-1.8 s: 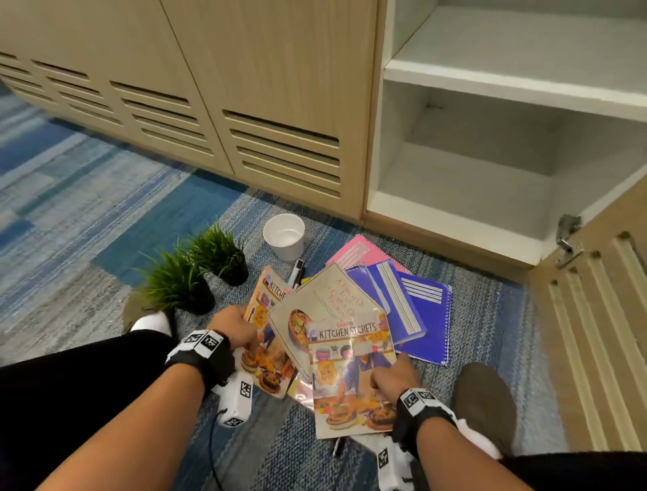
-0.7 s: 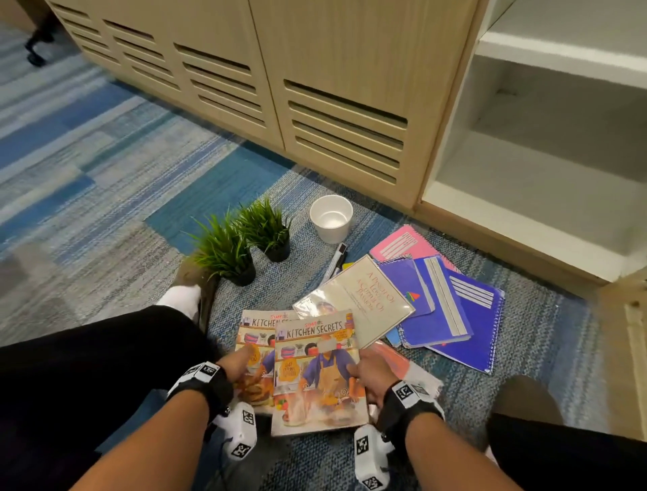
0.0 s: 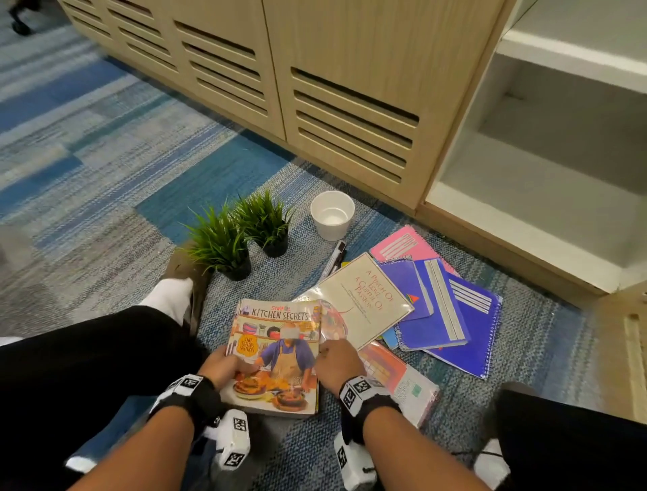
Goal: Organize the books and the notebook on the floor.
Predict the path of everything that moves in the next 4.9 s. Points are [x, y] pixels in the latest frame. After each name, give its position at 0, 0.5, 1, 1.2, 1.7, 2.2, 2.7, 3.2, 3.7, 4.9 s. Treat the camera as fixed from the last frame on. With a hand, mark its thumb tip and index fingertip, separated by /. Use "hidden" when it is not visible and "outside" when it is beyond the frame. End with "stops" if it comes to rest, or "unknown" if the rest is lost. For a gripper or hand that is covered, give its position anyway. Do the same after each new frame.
Kitchen Secrets cookbook: [275, 356] [274, 357] [277, 337] [284, 303] [369, 346] [345, 361] [267, 358] [276, 355] [244, 365] hidden
cream-colored cookbook: [356, 302] [354, 308] [380, 311] [388, 324] hidden hidden hidden hidden hidden hidden
Metro Manila's Best Restaurants book: [399, 383] [399, 383] [399, 383] [399, 383] [390, 387] [383, 391] [376, 395] [368, 344] [278, 356] [300, 345]
left hand: [256, 374]/[259, 355] [256, 368]/[257, 358] [259, 335]/[249, 324] [274, 297]/[256, 288] [353, 343]/[351, 338] [332, 356]/[332, 357] [254, 367]/[252, 366] [260, 363]/[263, 360] [241, 335]/[265, 341] [306, 352]/[289, 316]
right hand: [316, 361]/[317, 368] [378, 326]/[381, 326] [402, 327]/[405, 317] [419, 338]/[424, 320] [438, 332]/[398, 349] [363, 363]/[362, 347] [381, 376]/[388, 365] [391, 324]/[384, 318] [288, 363]/[293, 342] [331, 360]/[325, 350]

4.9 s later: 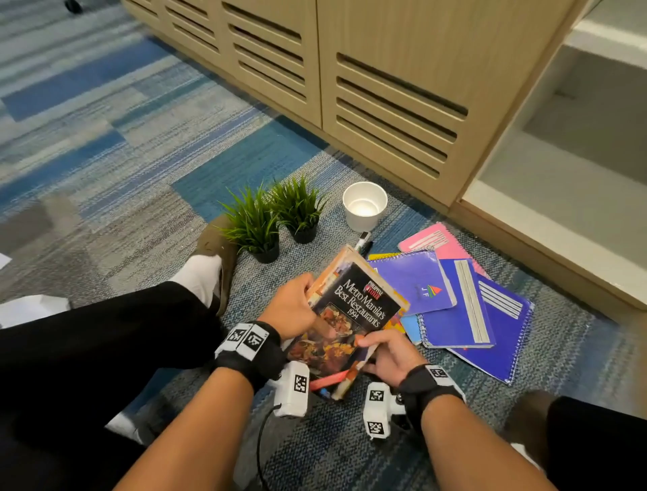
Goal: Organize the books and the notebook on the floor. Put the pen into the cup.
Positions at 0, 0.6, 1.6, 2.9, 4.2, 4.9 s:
Metro Manila's Best Restaurants book: [342, 326] [324, 331] [325, 341] [301, 330] [275, 327] [275, 327]
gold pen with black cap: [397, 425] [397, 425] [397, 425] hidden [407, 343] [428, 308]
white marker: [361, 242] [361, 242] [361, 242] [361, 242] [361, 242] [347, 254]
marker with black cap: [367, 249] [367, 249] [367, 249] [367, 249] [367, 249] [352, 257]
left hand: [335, 337]/[319, 301] [316, 351]/[308, 324] [318, 357]/[306, 343] [293, 353]/[288, 346] [347, 292]/[346, 283] [337, 278]/[330, 275]
right hand: [357, 348]/[350, 338] [351, 340]/[363, 304] [346, 354]/[355, 324] [315, 337]/[321, 338] [400, 336]/[407, 332] [398, 327]/[399, 317]

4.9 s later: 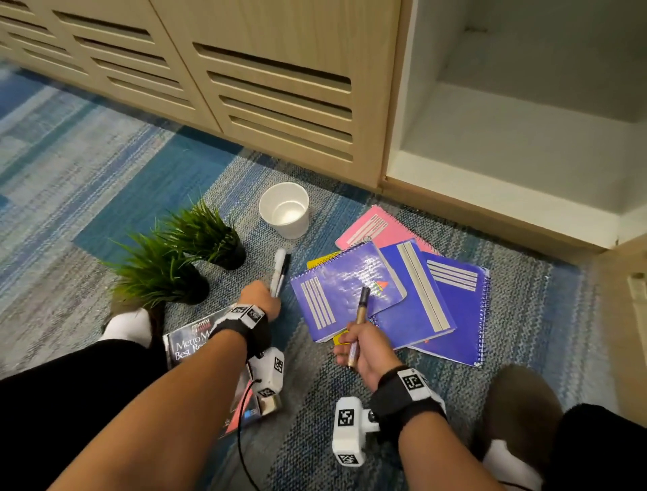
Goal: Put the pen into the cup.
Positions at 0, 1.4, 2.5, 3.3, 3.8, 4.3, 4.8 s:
gold pen with black cap: [358, 327] [376, 306] [333, 267] [334, 244] [358, 203] [465, 172] [351, 188]
white marker: [277, 272] [359, 298] [304, 243] [320, 204] [337, 162] [408, 151] [318, 187]
marker with black cap: [284, 273] [367, 296] [323, 238] [341, 209] [359, 167] [449, 147] [343, 174]
white cup: [285, 210] [290, 217] [317, 282] [322, 242] [339, 197] [426, 171] [333, 197]
left hand: [275, 300]/[268, 298] [296, 238]/[285, 240] [311, 303]/[296, 290] [316, 268]/[301, 259] [329, 232]/[320, 217] [410, 212]/[403, 192] [336, 222]/[323, 218]
right hand: [348, 341]/[346, 329] [347, 303]/[351, 294] [313, 250]/[331, 222] [359, 251]/[351, 219] [342, 238]/[340, 231] [425, 206]/[419, 197] [440, 249]/[426, 237]

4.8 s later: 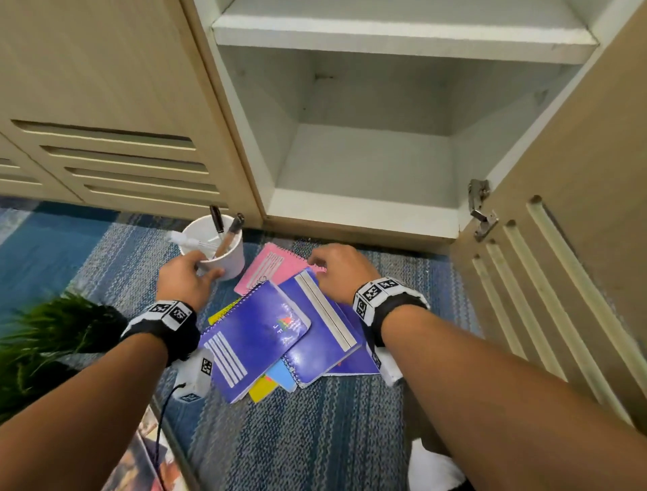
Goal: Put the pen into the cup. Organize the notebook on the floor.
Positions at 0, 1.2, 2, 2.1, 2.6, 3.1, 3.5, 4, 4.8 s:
gold pen with black cap: [229, 236] [210, 246] stops
white marker: [192, 243] [181, 256] hidden hidden hidden hidden hidden hidden hidden
marker with black cap: [218, 224] [197, 236] [197, 236] [197, 236] [197, 236] [197, 236] hidden hidden hidden
white cup: [214, 248] [203, 262] stops
dark blue spiral notebook: [253, 339] [233, 365] outside outside hidden hidden hidden hidden hidden
dark blue spiral notebook: [320, 329] [306, 338] outside outside outside outside outside outside outside
dark blue spiral notebook: [359, 352] [359, 352] [359, 352] [359, 352] [359, 352] [359, 352] [359, 352] [342, 336] [54, 154]
left hand: [223, 272]/[209, 271] [225, 366]/[222, 353] outside/[4, 266] outside/[23, 267] outside/[41, 260] outside [7, 244]/[1, 204] [16, 243]/[0, 205] outside
right hand: [322, 275]/[309, 266] [329, 321]/[334, 336] [211, 246]/[138, 211] [181, 221]/[112, 211] [146, 273]/[59, 292] [331, 190]/[327, 192] [378, 171]/[386, 162] [358, 333]/[310, 319] [210, 125]/[186, 106]

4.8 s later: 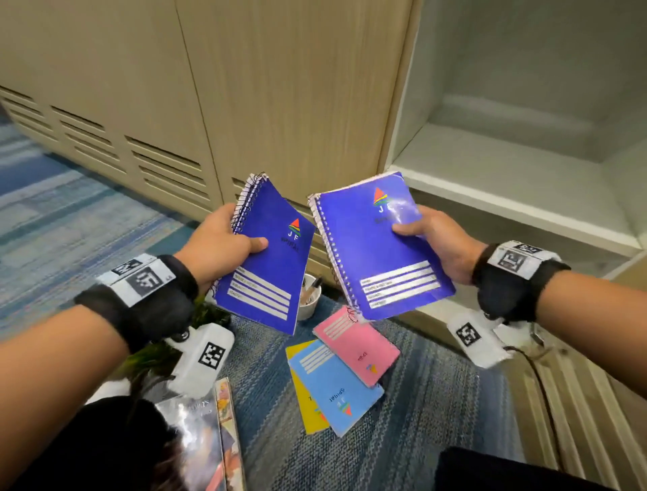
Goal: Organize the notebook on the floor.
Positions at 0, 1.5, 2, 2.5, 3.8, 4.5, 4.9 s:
dark blue spiral notebook: [382, 247] [294, 253] [294, 247] [278, 233] [235, 215] [208, 183] [214, 181]
pink spiral notebook: [357, 344] [357, 344] [357, 341] [365, 299] [285, 251] [254, 235] [253, 234]
left hand: [268, 239]/[262, 220] [272, 233]/[260, 214] [270, 227]/[259, 211] [250, 215]/[238, 198] [237, 202]/[249, 223] [232, 229]/[222, 209] [237, 228]/[228, 210]
right hand: [392, 232]/[382, 219] [357, 375]/[340, 364] [370, 385]/[354, 373] [372, 282]/[371, 279] [301, 238]/[298, 241] [356, 366]/[360, 370] [356, 379]/[375, 355]

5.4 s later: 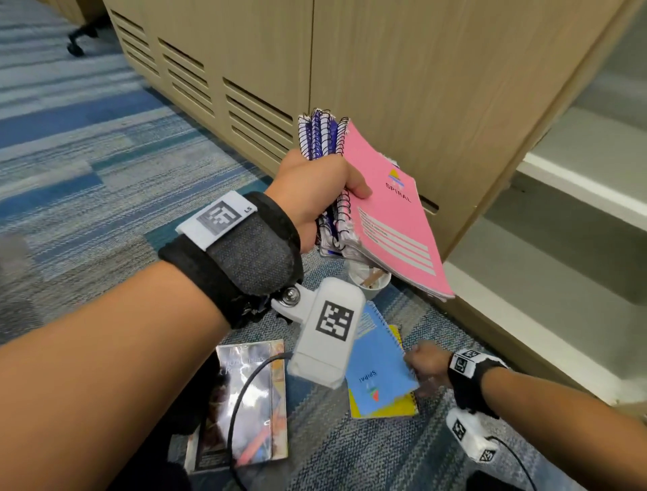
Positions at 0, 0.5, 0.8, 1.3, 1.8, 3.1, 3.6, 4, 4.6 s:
dark blue spiral notebook: [329, 137] [319, 118] [364, 175] [372, 162] [361, 176] [321, 132] [334, 137] [455, 206] [410, 165]
pink spiral notebook: [392, 211] [358, 204] [384, 270] [384, 216] [368, 246] hidden hidden hidden hidden
light blue spiral notebook: [377, 359] [458, 288] [434, 284] [416, 273] [420, 260] [377, 215] [349, 225] [409, 310] [404, 241]
yellow spiral notebook: [389, 403] [389, 403] [389, 403] [389, 403] [389, 403] [371, 367] [528, 326] outside outside
left hand: [364, 199]/[355, 173] [352, 183]/[324, 136] [376, 236]/[372, 201] [400, 214]/[384, 184] [392, 187]/[400, 203] [357, 191]/[340, 156] [355, 200]/[329, 155] [455, 266]/[459, 257] [439, 236]/[425, 187]
right hand: [409, 366]/[416, 371] [474, 232]/[462, 238] [459, 216]/[444, 220] [417, 207]/[412, 231] [413, 230]/[425, 223] [400, 391]/[403, 380] [470, 243]/[468, 250] [495, 236]/[502, 188] [532, 189]/[594, 160]

